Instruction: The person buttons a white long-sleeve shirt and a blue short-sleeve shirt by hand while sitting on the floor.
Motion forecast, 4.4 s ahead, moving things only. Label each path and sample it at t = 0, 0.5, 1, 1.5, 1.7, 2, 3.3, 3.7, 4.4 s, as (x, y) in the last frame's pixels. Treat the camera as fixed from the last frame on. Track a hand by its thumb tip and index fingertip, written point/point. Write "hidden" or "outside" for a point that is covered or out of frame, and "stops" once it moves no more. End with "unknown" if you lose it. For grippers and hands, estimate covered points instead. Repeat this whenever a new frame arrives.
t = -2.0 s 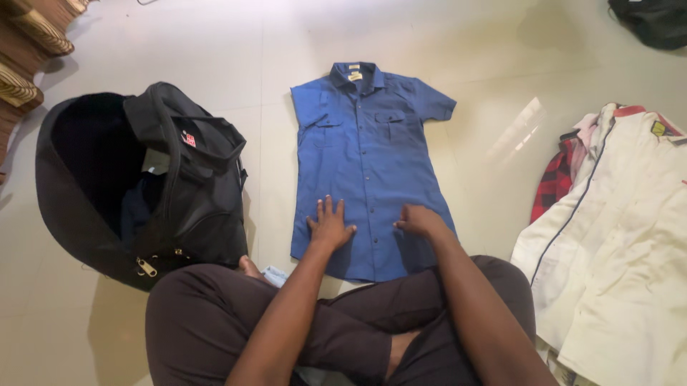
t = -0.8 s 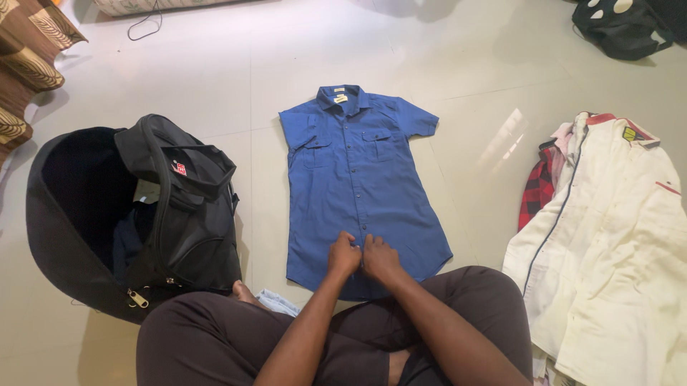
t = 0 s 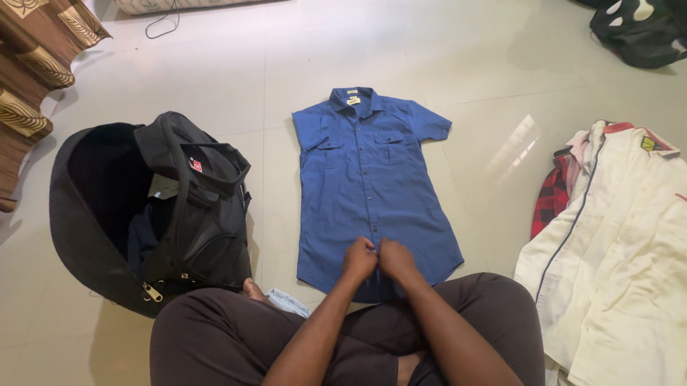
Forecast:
right hand: (381, 254)/(386, 250) (381, 242)/(385, 244) stops

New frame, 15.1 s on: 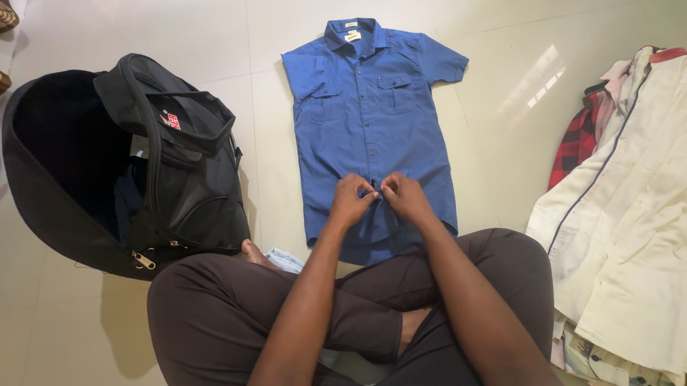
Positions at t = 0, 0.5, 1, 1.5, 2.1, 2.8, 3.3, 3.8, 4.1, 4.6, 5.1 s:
right hand: (384, 188)/(386, 186) (382, 187)/(384, 182) (382, 187)/(382, 186) (385, 188)/(386, 186) (382, 190)/(383, 189) (381, 189)/(381, 187) (380, 186)/(382, 191) (379, 189)/(379, 190) (380, 186)/(378, 185) (373, 197)/(375, 184) (370, 198)/(376, 181)

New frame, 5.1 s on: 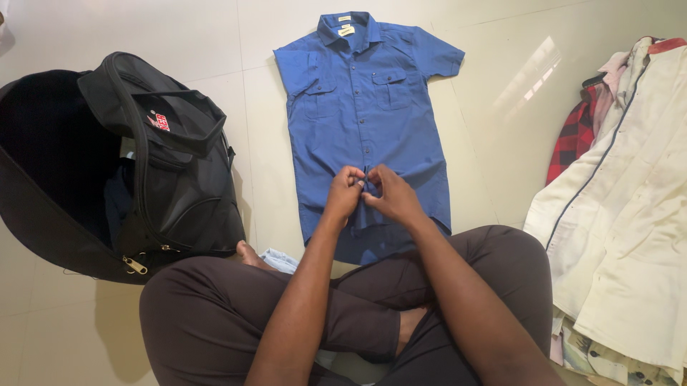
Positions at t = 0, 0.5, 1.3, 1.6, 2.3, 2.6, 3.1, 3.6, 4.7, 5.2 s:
right hand: (367, 195)/(373, 178) (376, 180)/(375, 179) (375, 181)/(376, 177) (378, 177)/(377, 177) (381, 181)/(380, 182) (381, 184)/(382, 181) stops

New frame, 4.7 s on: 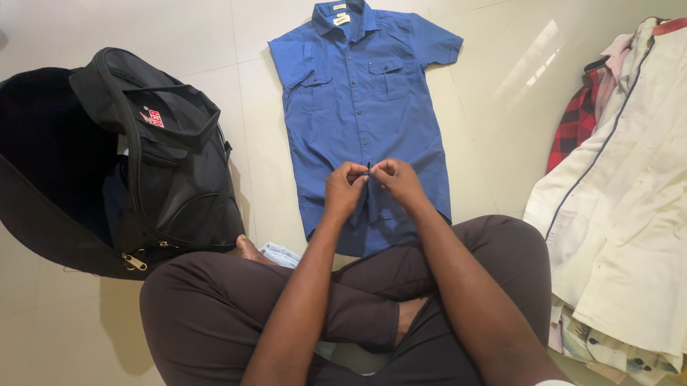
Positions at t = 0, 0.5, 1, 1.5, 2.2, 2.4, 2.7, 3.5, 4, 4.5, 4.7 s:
left hand: (367, 176)/(364, 169) (370, 177)/(367, 173) (367, 180)/(364, 175) (371, 179)/(367, 176) (368, 178)/(367, 173) (368, 180)/(368, 175) (368, 180)/(369, 177) (371, 178)/(372, 179) (362, 174)/(345, 178) (355, 214)/(352, 204) (350, 187)/(348, 182)
right hand: (375, 171)/(374, 172) (375, 173)/(375, 170) (375, 172)/(376, 175) (376, 171)/(376, 174) (375, 174)/(374, 175) (379, 176)/(378, 177) (379, 177)/(377, 178) (375, 181)/(379, 187) (389, 163)/(395, 156) (385, 195)/(390, 191) (359, 186)/(368, 177)

